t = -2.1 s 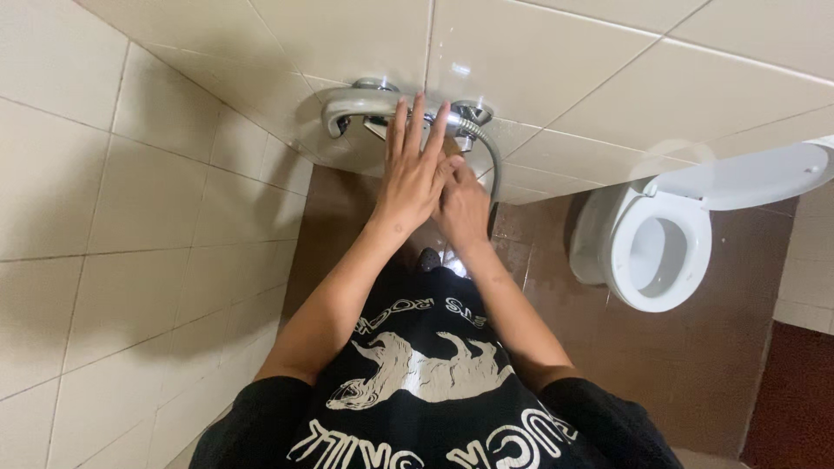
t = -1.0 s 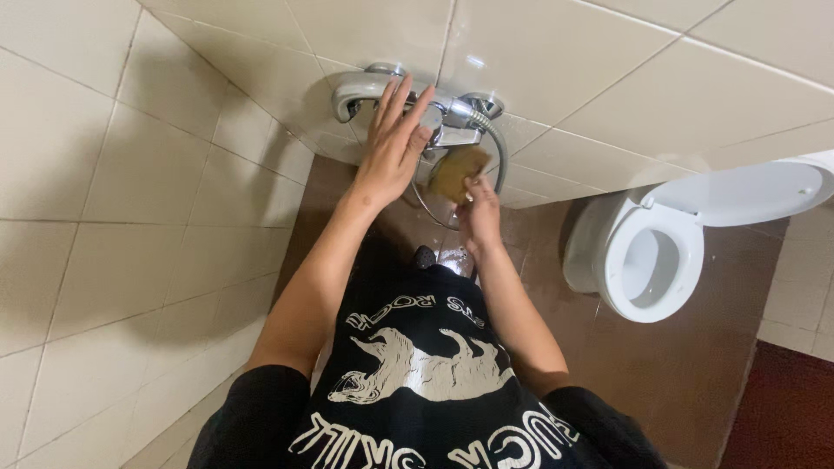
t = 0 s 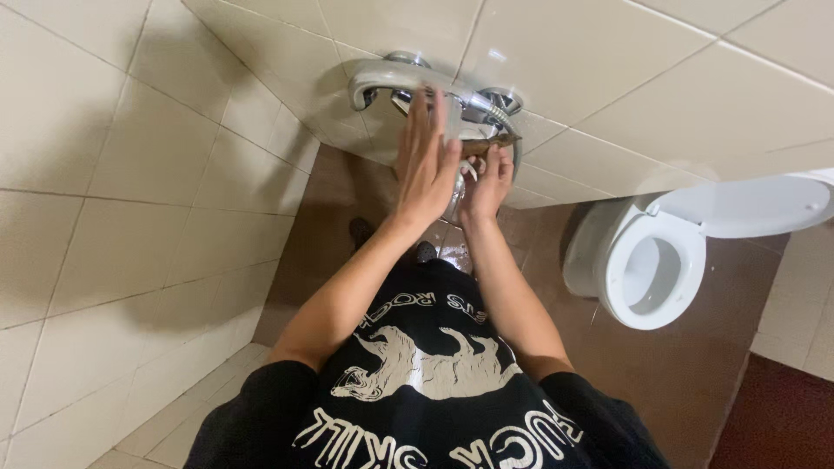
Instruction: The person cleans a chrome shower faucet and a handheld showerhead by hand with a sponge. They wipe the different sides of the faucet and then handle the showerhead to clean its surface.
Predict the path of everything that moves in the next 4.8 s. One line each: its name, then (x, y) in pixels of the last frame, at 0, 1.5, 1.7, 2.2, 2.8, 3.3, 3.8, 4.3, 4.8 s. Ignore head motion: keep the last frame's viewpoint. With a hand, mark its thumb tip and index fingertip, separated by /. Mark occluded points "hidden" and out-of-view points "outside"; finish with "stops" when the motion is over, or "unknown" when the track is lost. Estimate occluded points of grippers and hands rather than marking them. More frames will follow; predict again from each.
brown scouring sponge: (487, 146) (410, 169) (413, 178) (416, 212) (433, 184) (470, 167) (490, 141) (505, 138) (491, 175)
chrome faucet lever: hidden (477, 165) (477, 165) (509, 162) (501, 150) stops
left hand: (454, 138)/(434, 90) (397, 170)/(412, 187) (395, 181)/(411, 197) (400, 207)/(415, 207) (413, 176)/(421, 181) (451, 188)/(453, 194) (434, 198)/(444, 198) stops
right hand: (497, 147)/(495, 148) (390, 213)/(392, 175) (412, 224)/(408, 193) (504, 208)/(496, 208) (483, 238)/(473, 237) (453, 206)/(486, 164) (467, 168)/(506, 138) (486, 168)/(525, 133) (475, 206)/(504, 174)

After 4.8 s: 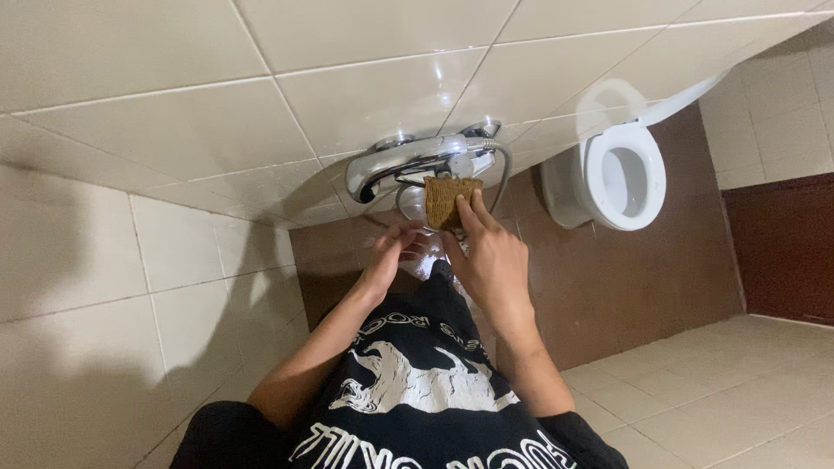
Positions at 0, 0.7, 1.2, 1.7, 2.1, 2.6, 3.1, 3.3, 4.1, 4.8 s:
brown scouring sponge: (451, 203) (452, 207) (458, 174) (475, 198) (461, 203) (472, 214) (496, 211) (488, 214) (477, 216) (471, 224)
chrome faucet lever: (455, 172) (455, 172) (455, 172) (455, 172) (455, 172) (455, 172) (460, 165) (460, 161) (467, 165) (475, 174)
left hand: (411, 232)/(424, 227) (412, 237)/(425, 231) (423, 244)/(431, 239) (422, 248)/(435, 240) (422, 251)/(435, 241) (440, 258)/(448, 240) (451, 210)/(461, 190) (453, 204)/(473, 191) (466, 209)/(466, 195) (476, 211)/(468, 192)
right hand: (445, 236)/(463, 197) (437, 243)/(462, 198) (456, 206)/(469, 171) (477, 207)/(471, 204) (474, 211)/(452, 204) (484, 220)/(464, 209) (507, 218)/(493, 208) (497, 221)/(485, 210) (487, 222)/(473, 210) (491, 233)/(477, 223)

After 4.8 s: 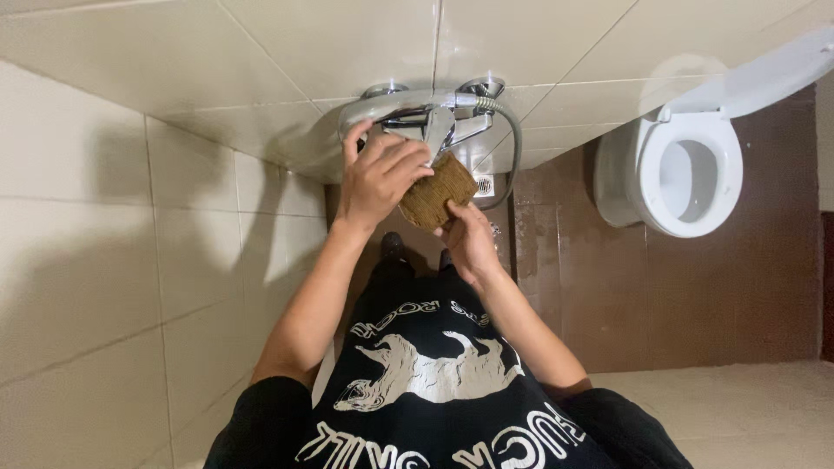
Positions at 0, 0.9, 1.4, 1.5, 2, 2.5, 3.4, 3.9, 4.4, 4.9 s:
brown scouring sponge: (437, 191) (445, 140) (464, 110) (460, 103) (461, 110) (474, 109) (467, 106) (469, 49) (478, 42) (470, 55)
chrome faucet lever: (437, 134) (454, 128) (477, 100) (474, 91) (467, 91) (466, 89) (428, 124) (449, 108) stops
left hand: (434, 172)/(427, 152) (355, 197)/(381, 186) (361, 208)/(385, 199) (358, 214)/(382, 205) (358, 228)/(380, 217) (366, 224)/(386, 216) (422, 196)/(426, 182) (422, 200)/(426, 187) (424, 203)/(426, 192) (425, 205)/(428, 193)
right hand: (455, 201)/(444, 192) (488, 132)/(442, 129) (490, 108)/(466, 106) (476, 102)/(459, 101) (467, 107)/(468, 89) (476, 101)/(475, 88) (455, 147)/(464, 98) (446, 107)/(463, 39) (475, 85)/(476, 31) (482, 87)/(468, 49)

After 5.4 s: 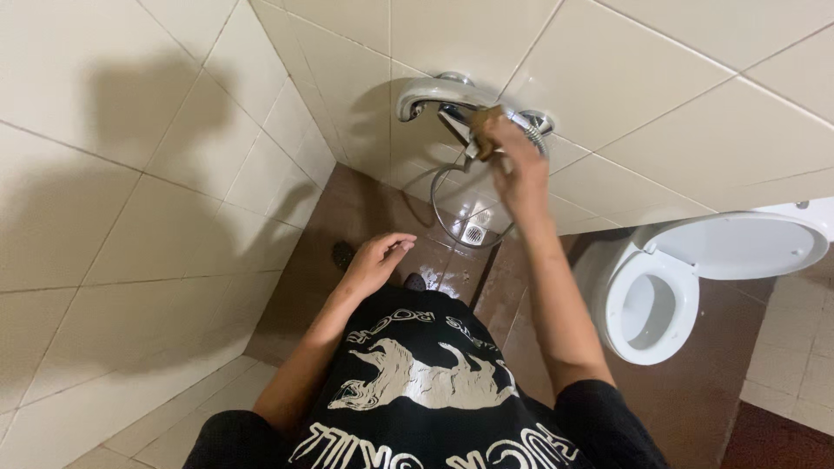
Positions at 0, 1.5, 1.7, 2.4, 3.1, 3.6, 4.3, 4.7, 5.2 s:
brown scouring sponge: (485, 132) (487, 179) (493, 165) (429, 151) (412, 156) (429, 156) (510, 172) (491, 173) (522, 198)
left hand: (407, 246)/(411, 239) (404, 223)/(409, 208) (413, 197)/(403, 163) (375, 177)/(401, 185) (367, 184)/(393, 191) (376, 178)/(403, 187) (406, 194)/(398, 180) (409, 196)/(396, 179) (419, 224)/(408, 205)
right hand: (489, 147)/(488, 124) (502, 200)/(495, 163) (481, 183)/(508, 149) (413, 185)/(420, 145) (399, 184)/(399, 149) (417, 189)/(419, 156) (498, 188)/(502, 165) (481, 195)/(485, 167) (555, 202)/(526, 187)

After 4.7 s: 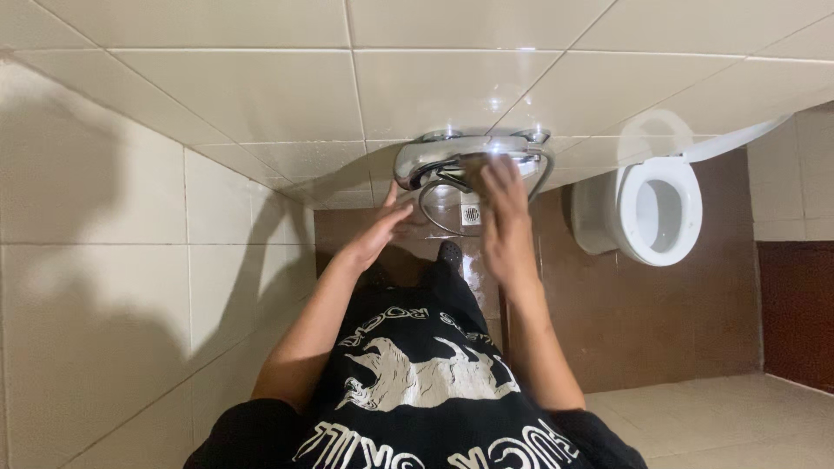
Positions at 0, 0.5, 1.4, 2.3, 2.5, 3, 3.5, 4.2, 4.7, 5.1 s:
brown scouring sponge: (490, 175) (531, 196) (524, 161) (511, 167) (519, 170) (512, 172) (513, 171) hidden hidden hidden
left hand: (408, 204)/(393, 181) (425, 232)/(412, 206) (487, 207)/(500, 197) (494, 201)/(493, 195) (486, 201)/(495, 197) (485, 198)/(492, 197) (483, 203)/(492, 199) (489, 204)/(499, 199) (484, 205)/(497, 199) (485, 202)/(491, 198)
right hand: (484, 202)/(481, 169) (569, 197)/(534, 180) (504, 192)/(515, 166) (480, 202)/(503, 172) (503, 190)/(525, 161) (487, 189)/(521, 166) (489, 197)/(512, 173) (469, 198)/(503, 184) (454, 197)/(461, 188) (439, 237)/(437, 228)

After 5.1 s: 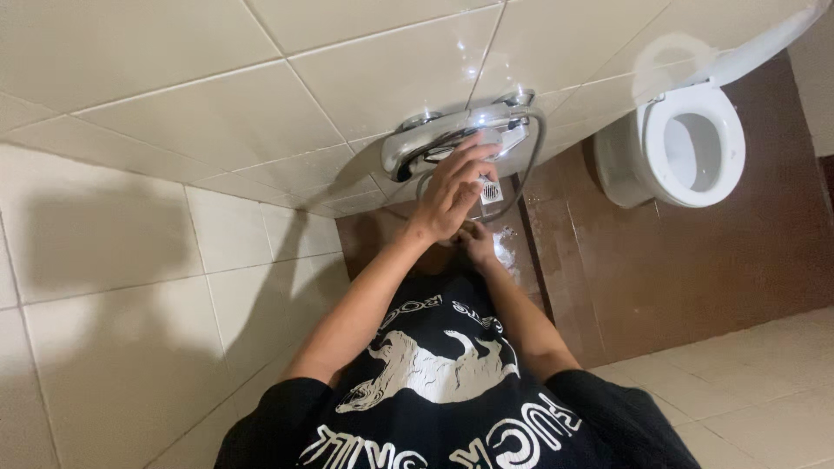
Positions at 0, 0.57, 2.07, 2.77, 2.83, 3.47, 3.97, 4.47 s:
brown scouring sponge: hidden (542, 154) (480, 141) (485, 159) (482, 167) (501, 157) (522, 151) (522, 156)
chrome faucet lever: (486, 151) (489, 150) (464, 171) (466, 168) (467, 166) (468, 161) stops
left hand: (481, 183)/(492, 177) (482, 180)/(490, 177) (452, 185)/(450, 139) (454, 193)/(461, 147) (454, 191)/(460, 145) (454, 187)/(461, 144) (460, 182)/(471, 146) (459, 182)/(451, 141)
right hand: (456, 223)/(454, 215) (542, 164)/(549, 148) (486, 180)/(494, 126) (473, 184)/(495, 139) (472, 185)/(494, 145) (493, 176)/(499, 142) (506, 170)/(513, 143) (509, 174)/(515, 147)

